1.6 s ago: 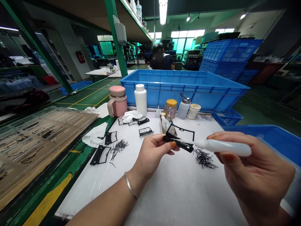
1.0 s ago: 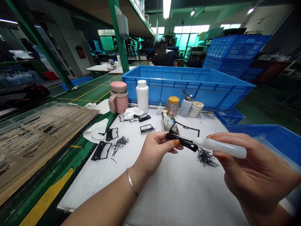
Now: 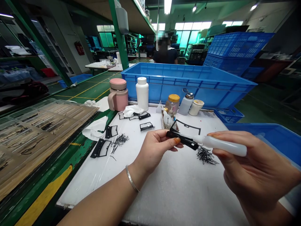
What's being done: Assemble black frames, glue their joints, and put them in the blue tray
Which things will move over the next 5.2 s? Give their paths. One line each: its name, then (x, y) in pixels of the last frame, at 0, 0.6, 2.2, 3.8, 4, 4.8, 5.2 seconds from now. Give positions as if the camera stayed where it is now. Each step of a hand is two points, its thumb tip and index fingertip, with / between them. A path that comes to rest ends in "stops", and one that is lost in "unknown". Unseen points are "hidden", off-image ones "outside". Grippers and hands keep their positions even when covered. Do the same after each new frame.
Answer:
black plastic frame: (183, 135) (184, 135) (179, 130) (174, 126) (169, 122) (160, 116) (157, 114)
translucent glue bottle: (222, 146) (223, 146) hidden (237, 151) (226, 149) (211, 130) hidden
left hand: (182, 138)/(183, 138) (182, 138)/(184, 139) (177, 134)/(178, 135) (173, 130)/(174, 130) (168, 127)/(169, 126) (160, 122)/(160, 121) (156, 120)/(156, 118)

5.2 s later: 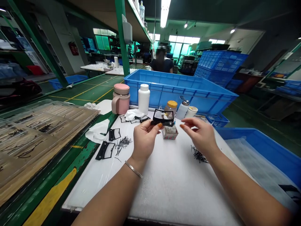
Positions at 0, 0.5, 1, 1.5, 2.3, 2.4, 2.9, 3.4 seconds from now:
black plastic frame: (163, 118) (166, 119) (170, 123) (177, 128) (176, 128) (176, 128) (168, 122) (161, 118)
thin metal needle tool: hidden (180, 120) (200, 123) (192, 123) (197, 125) (198, 124) (208, 122) (177, 123)
left hand: (163, 123)/(162, 122) (165, 125)/(165, 123) (170, 128)/(170, 127) (177, 133)/(177, 133) (175, 131)/(175, 132) (175, 131)/(175, 132) (167, 126)/(168, 126) (161, 122)/(161, 121)
right hand: (184, 124)/(183, 121) (184, 118)/(183, 120) (214, 118)/(210, 118) (204, 120)/(200, 120) (209, 119)/(205, 119) (210, 119)/(207, 119) (224, 117)/(220, 117) (181, 122)/(178, 123)

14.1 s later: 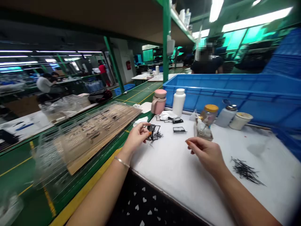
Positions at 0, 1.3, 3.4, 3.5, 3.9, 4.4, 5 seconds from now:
black plastic frame: (153, 132) (255, 130) (222, 137) (217, 136) (207, 139) (203, 142) (200, 143)
right hand: (188, 142)/(187, 143) (252, 136)/(258, 140) (229, 140)/(228, 143) (224, 140)/(223, 145) (215, 142)/(213, 147) (210, 144)/(206, 147) (207, 147)/(201, 147)

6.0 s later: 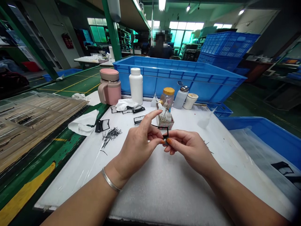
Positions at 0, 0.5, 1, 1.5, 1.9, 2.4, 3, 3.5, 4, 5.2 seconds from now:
black plastic frame: (162, 136) (161, 137) (163, 138) (162, 134) (162, 133) (162, 135) (161, 134) (166, 129) (164, 133) (172, 125)
left hand: (160, 139)/(162, 112) (156, 139)/(161, 112) (158, 138)/(166, 116) (160, 132)/(157, 112) (162, 133)/(160, 122) (161, 134)/(161, 124) (160, 133)/(161, 122) (143, 117)/(138, 103) (97, 155)/(104, 156) (162, 128)/(158, 129)
right hand: (167, 140)/(162, 137) (166, 141)/(159, 136) (167, 141)/(164, 144) (170, 138)/(168, 140) (170, 138)/(167, 138) (170, 139)/(169, 140) (170, 138)/(168, 140) (172, 137)/(173, 137) (172, 138)/(173, 139) (179, 127)/(176, 133)

